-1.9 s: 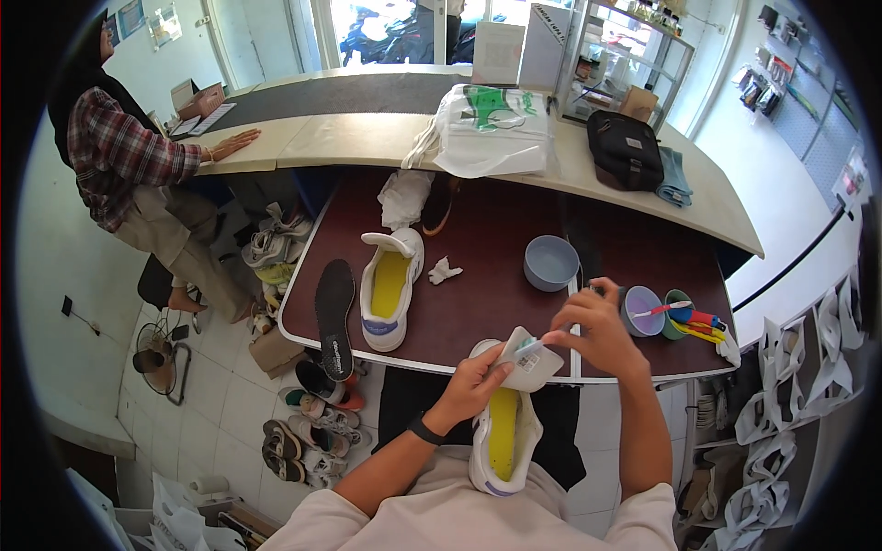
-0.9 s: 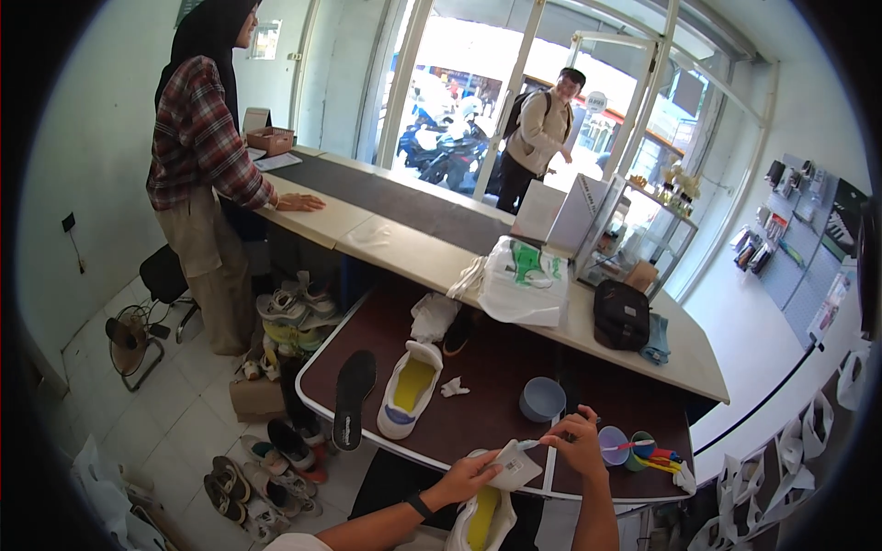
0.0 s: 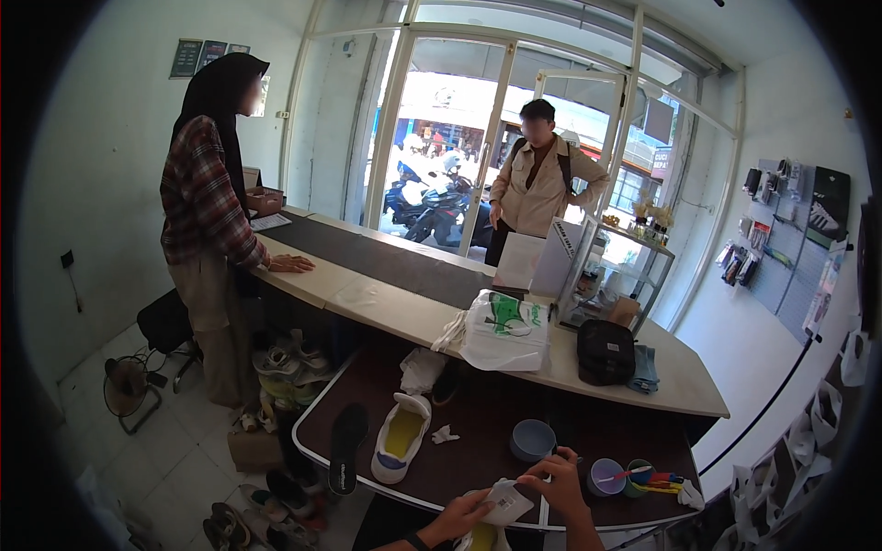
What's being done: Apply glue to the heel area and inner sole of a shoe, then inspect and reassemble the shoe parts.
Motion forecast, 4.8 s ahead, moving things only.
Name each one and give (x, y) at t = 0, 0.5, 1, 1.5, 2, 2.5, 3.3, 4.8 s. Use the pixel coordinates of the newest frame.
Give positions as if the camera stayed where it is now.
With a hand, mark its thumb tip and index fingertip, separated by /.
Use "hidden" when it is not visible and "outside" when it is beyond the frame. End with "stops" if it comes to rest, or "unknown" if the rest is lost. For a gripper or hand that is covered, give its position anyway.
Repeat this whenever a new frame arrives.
white sneaker with yellow inner sole: (485, 532) (485, 534) (485, 534) (484, 534) (484, 534) (483, 533) outside (481, 550)
light blue toothbrush: (528, 479) (528, 478) (526, 480) (524, 482) (525, 481) (525, 481) hidden (540, 447)
right hand: (517, 483)/(527, 480) (518, 482)/(530, 478) (519, 482)/(531, 479) (519, 482)/(531, 480) (520, 481)/(531, 479) (520, 482)/(530, 479) (524, 486)/(531, 485) (551, 461)/(551, 449)

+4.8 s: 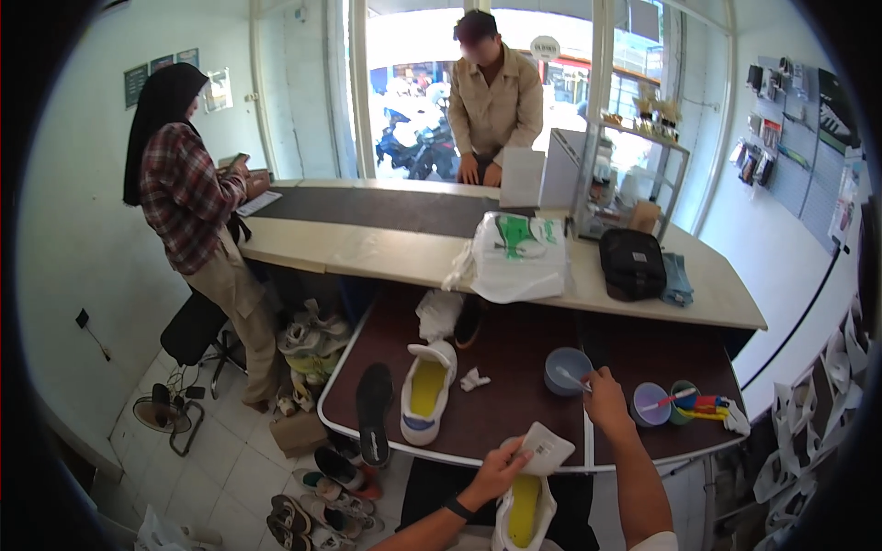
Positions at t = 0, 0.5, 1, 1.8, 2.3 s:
white sneaker with yellow inner sole: (526, 503) (535, 479) (531, 485) (540, 452) (522, 499)
right hand: (590, 393)/(588, 380) (588, 386)/(581, 373) (506, 396)/(493, 380) (548, 435)/(555, 414) (557, 452)/(566, 439)

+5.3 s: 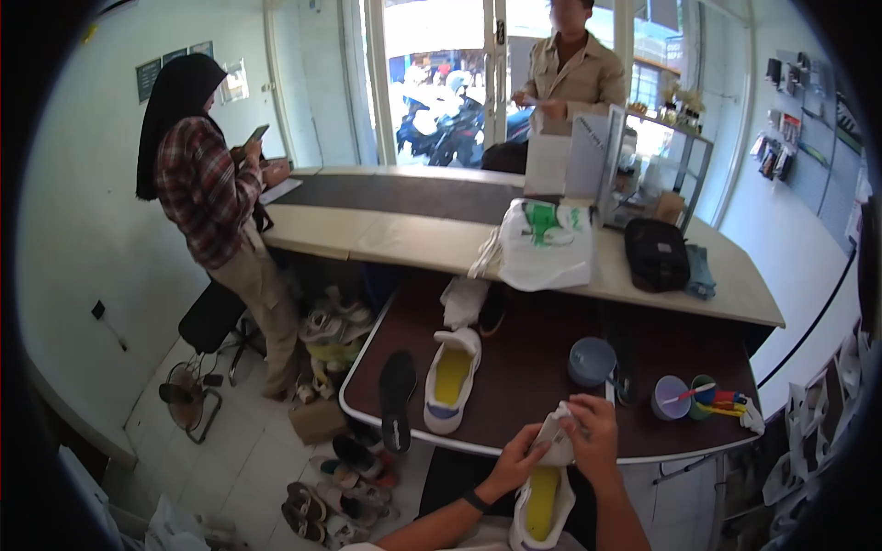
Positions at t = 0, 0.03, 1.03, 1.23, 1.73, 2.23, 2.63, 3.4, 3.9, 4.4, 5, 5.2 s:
white sneaker with yellow inner sole: (544, 493) (543, 494) (552, 471) (550, 472) (545, 489) (544, 489) (543, 487) (554, 466) (564, 478) (561, 428) hidden hidden
small crumpled white tissue: (564, 410) (564, 410) (546, 429) (547, 430) (556, 439) (547, 439) (546, 439) (608, 396) hidden hidden hidden hidden
left hand: (548, 446)/(552, 431) (549, 445)/(552, 430) (551, 437)/(552, 417) (552, 438)/(553, 419) (547, 444)/(551, 425) (543, 443)/(548, 422) (544, 443)/(547, 423) (553, 435)/(558, 417) (559, 435)/(563, 416) (568, 433)/(567, 416) (572, 426)/(571, 408) (575, 426)/(571, 408)
right hand: (563, 426)/(567, 408) (565, 425)/(569, 407) (550, 441)/(552, 432) (556, 437)/(558, 429) (563, 448)/(567, 442) (554, 450)/(559, 445) (553, 450)/(558, 445) (603, 414)/(614, 406) (588, 416)/(592, 403) (491, 402)/(493, 381) (153, 508)/(147, 521) unknown

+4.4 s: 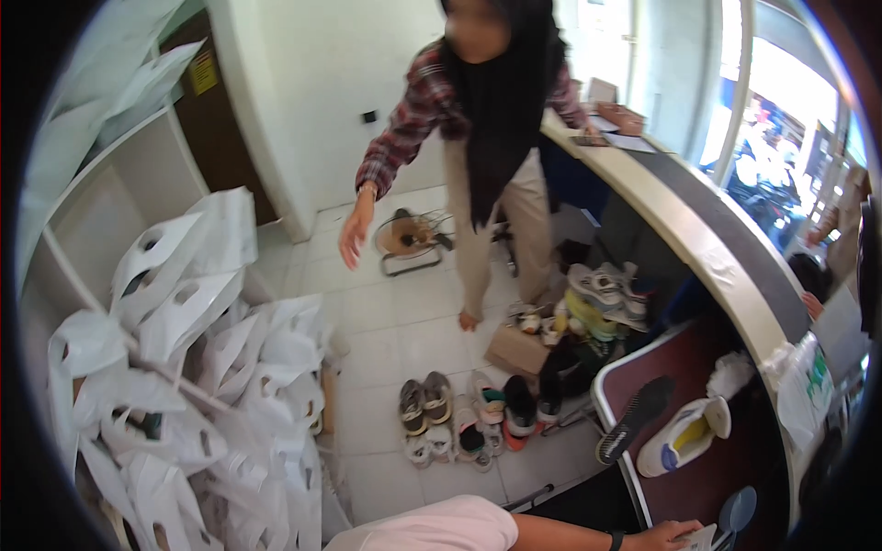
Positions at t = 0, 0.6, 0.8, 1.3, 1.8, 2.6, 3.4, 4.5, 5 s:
right hand: (696, 482)/(714, 468) (310, 308)/(289, 313) (264, 270)/(246, 278) (265, 266)/(251, 271) (262, 273)/(246, 276) (266, 255)/(247, 254) (271, 254)/(250, 249) (241, 209)/(217, 197) (160, 52)/(151, 50)

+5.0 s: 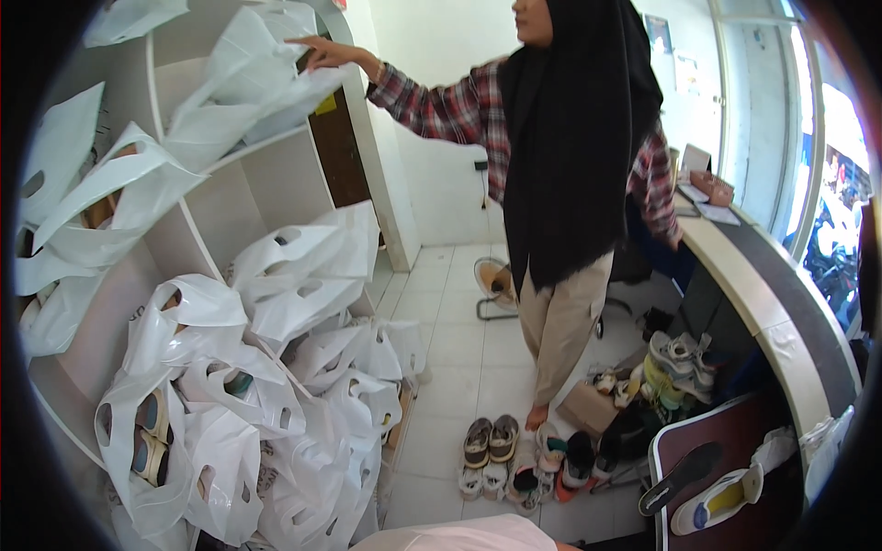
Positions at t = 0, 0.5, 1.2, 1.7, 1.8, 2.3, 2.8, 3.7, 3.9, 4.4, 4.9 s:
right hand: (305, 76)/(296, 72) (302, 2)/outside outside (185, 13)/outside (216, 112)/(186, 101) (204, 132)/(192, 128) outside unknown

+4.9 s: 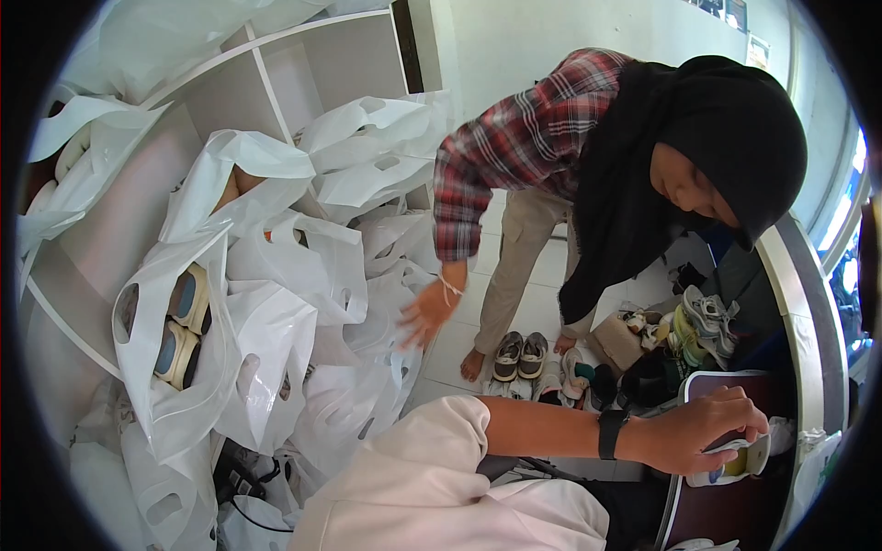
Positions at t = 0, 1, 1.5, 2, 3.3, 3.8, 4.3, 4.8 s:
white sneaker with yellow inner sole: (703, 545) outside outside outside outside outside outside outside
left hand: (724, 455)/(754, 431) (489, 444)/(498, 441) (433, 445)/(439, 442) (430, 447)/(434, 444) (649, 544)/(670, 535) outside/(675, 545) outside/(663, 540) outside/(663, 542)

